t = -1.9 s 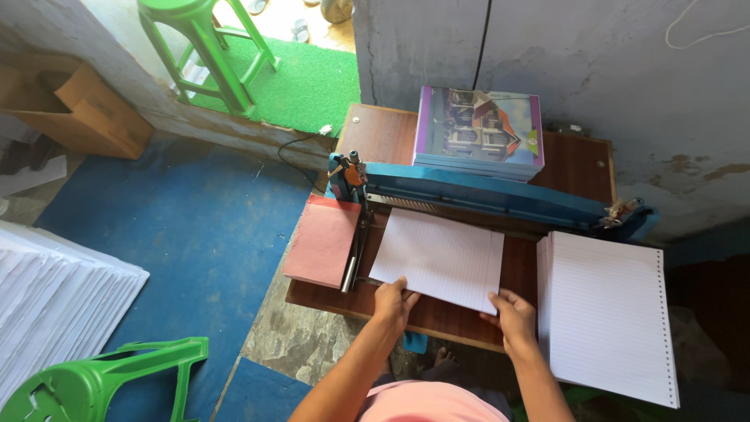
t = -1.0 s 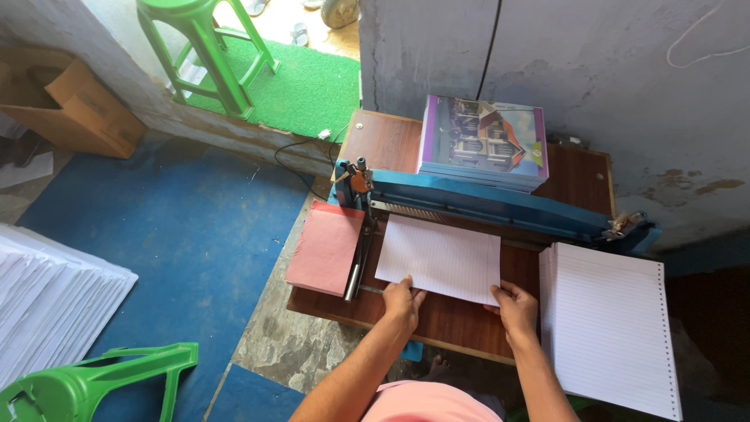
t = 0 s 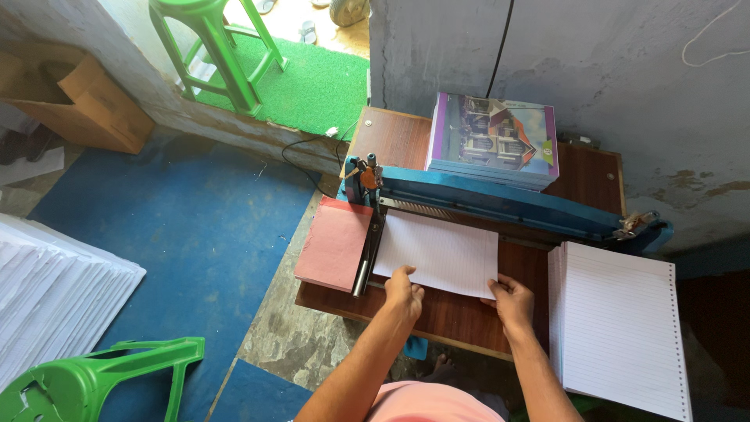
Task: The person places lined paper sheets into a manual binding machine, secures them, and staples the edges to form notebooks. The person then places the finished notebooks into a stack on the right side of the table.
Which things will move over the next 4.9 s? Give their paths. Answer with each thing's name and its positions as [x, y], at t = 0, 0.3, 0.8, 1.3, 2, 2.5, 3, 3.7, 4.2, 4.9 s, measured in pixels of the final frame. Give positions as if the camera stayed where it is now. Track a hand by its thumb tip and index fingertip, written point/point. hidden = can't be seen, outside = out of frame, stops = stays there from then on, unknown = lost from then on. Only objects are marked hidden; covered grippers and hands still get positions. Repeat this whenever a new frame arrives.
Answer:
lined sheets with blue and purple back cover: [436, 253] [435, 253] [436, 252] [437, 252] [438, 253] [439, 254] [435, 254] [435, 262] [440, 257] [488, 242]
left hand: [411, 266]/[408, 272] [408, 262]/[403, 276] [409, 269]/[401, 278] [409, 273]/[403, 276] [411, 273]/[405, 276] [411, 273]/[405, 275] [406, 275]/[404, 277] [428, 316]/[434, 290] [432, 282]/[444, 268] [455, 236]/[458, 225]
right hand: [490, 281]/[492, 276] [489, 280]/[491, 276] [474, 303]/[487, 271] [480, 301]/[497, 273] [479, 300]/[497, 274] [478, 299]/[499, 274] [480, 292]/[498, 276] [485, 301]/[485, 302] [513, 281]/[500, 286] [531, 264]/[525, 257]

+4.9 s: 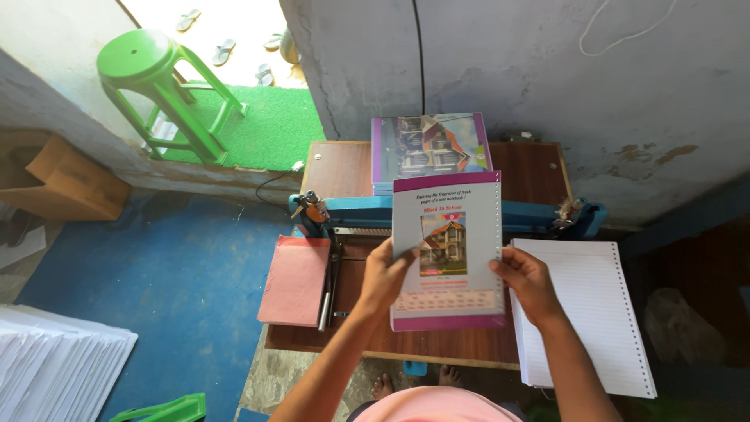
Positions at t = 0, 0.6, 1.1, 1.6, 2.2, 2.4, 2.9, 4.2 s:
lined sheets with blue and purple back cover: [448, 251] [552, 304] [569, 313] [569, 315] [569, 317] [568, 315] [571, 315] [577, 308]
left hand: [414, 251]/[416, 240] [501, 290]/[498, 288] [520, 298]/[513, 299] [519, 301]/[502, 299] [545, 318]/[506, 290] [542, 314]/[493, 291] [513, 297]/[487, 288] [417, 277]/[415, 275]
right hand: [493, 264]/[488, 259] [598, 316]/[596, 308] [612, 327]/[618, 316] [611, 328]/[615, 311] [619, 310]/[604, 315] [601, 311]/[599, 312] [612, 295]/[614, 299] [442, 189]/[440, 184]

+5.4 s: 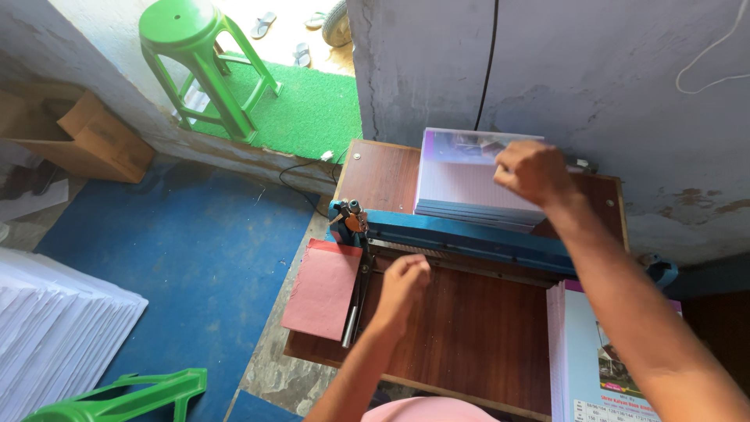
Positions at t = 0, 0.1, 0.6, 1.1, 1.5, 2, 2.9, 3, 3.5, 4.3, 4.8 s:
lined sheets with glossy house-picture front cover: [483, 147] [483, 139] [468, 250] [456, 302] [463, 296] [462, 293] [463, 293] [463, 293] [460, 294] [445, 318] [445, 303]
left hand: [424, 265]/[426, 260] [422, 239]/[418, 230] [423, 248]/[427, 241] [405, 290]/[409, 286] [403, 288]/[407, 284] [397, 280]/[402, 272] [395, 278]/[400, 278] [393, 279]/[398, 279] [391, 282]/[396, 279] [374, 312]/[388, 306] [393, 287]/[394, 289]
right hand: [496, 162]/[501, 164] [510, 151]/[515, 151] [516, 247]/[518, 242] [506, 310]/[510, 293] [524, 312]/[521, 298] [525, 308]/[519, 299] [537, 309]/[530, 302] [537, 310]/[534, 304] [539, 310]/[532, 300] [514, 350]/[509, 348] [507, 335]/[509, 329]

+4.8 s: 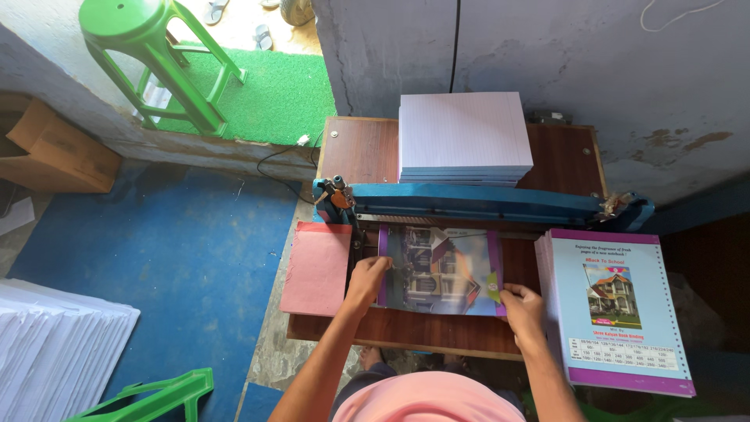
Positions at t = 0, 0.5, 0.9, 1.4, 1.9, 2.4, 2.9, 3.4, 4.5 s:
lined sheets with glossy house-picture front cover: [439, 270] [437, 268] [432, 262] [422, 259] [421, 258] [418, 256] [415, 255] [420, 256] [426, 255]
left hand: [386, 260]/[388, 263] [386, 254]/[388, 257] [407, 269]/[402, 260] [413, 290]/[414, 296] [406, 279]/[404, 288] [398, 284]/[398, 284] [394, 282]/[397, 281] [405, 286]/[401, 284] [405, 287]/[404, 286]
right hand: [501, 292]/[502, 287] [499, 292]/[496, 288] [493, 281]/[490, 276] [486, 279]/[482, 274] [482, 277]/[480, 269] [480, 264]/[477, 263] [475, 257]/[472, 260] [477, 257]/[479, 260] [486, 254]/[484, 253]

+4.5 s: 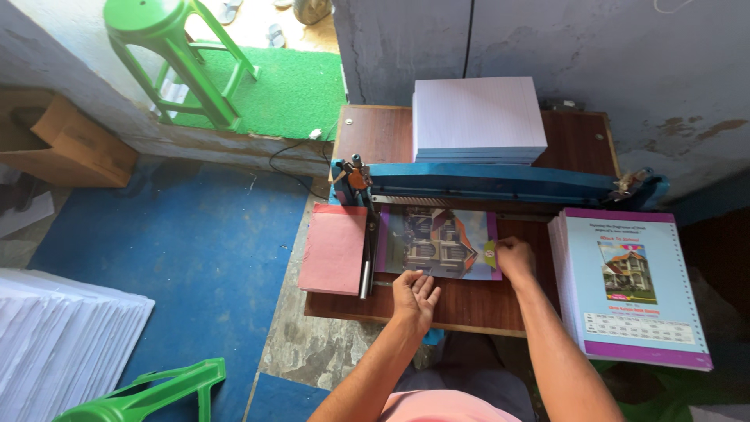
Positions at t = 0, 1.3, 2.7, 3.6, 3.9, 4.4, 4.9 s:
lined sheets with glossy house-picture front cover: [437, 243] [436, 242] [465, 229] [591, 268] [622, 289] [614, 290] [608, 288]
left hand: [417, 273]/[415, 274] [412, 275]/[414, 273] [437, 240]/[445, 227] [530, 250]/[528, 248] [569, 264]/[563, 266] [559, 268]/[550, 262] [583, 281]/[555, 271]
right hand: [498, 242]/[495, 241] [491, 240]/[492, 242] [514, 240]/[511, 230] [639, 299]/[633, 295] [669, 323]/[666, 323] [655, 320]/[665, 308] [660, 289]/[658, 294]

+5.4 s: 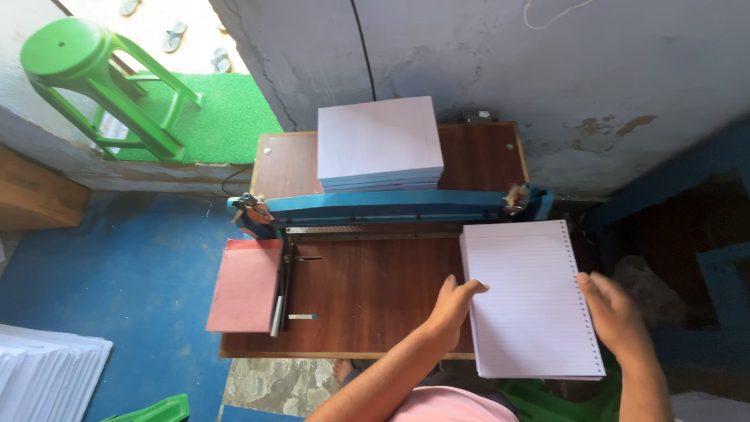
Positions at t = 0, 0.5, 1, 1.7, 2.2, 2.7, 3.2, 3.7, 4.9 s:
bunch of white lined sheets: [379, 137] [379, 137] [385, 138] [383, 135] [384, 132] [381, 131] [382, 135] [371, 206] [376, 265]
left hand: [485, 286]/[457, 279] [408, 258]/[397, 250] [391, 248]/[393, 242] [394, 230]/[404, 229] [372, 152]/[375, 164] [367, 164]/[367, 163] [359, 168]/[364, 167] [336, 246]/[344, 244] [354, 288]/[361, 286]
right hand: [577, 276]/[588, 275] [432, 177]/[436, 169] [415, 173]/[416, 168] [417, 171]/[415, 164] [418, 168]/[417, 162] [416, 158]/[428, 149] [446, 147]/[443, 149] [435, 235]/[435, 227] [442, 282]/[443, 277]

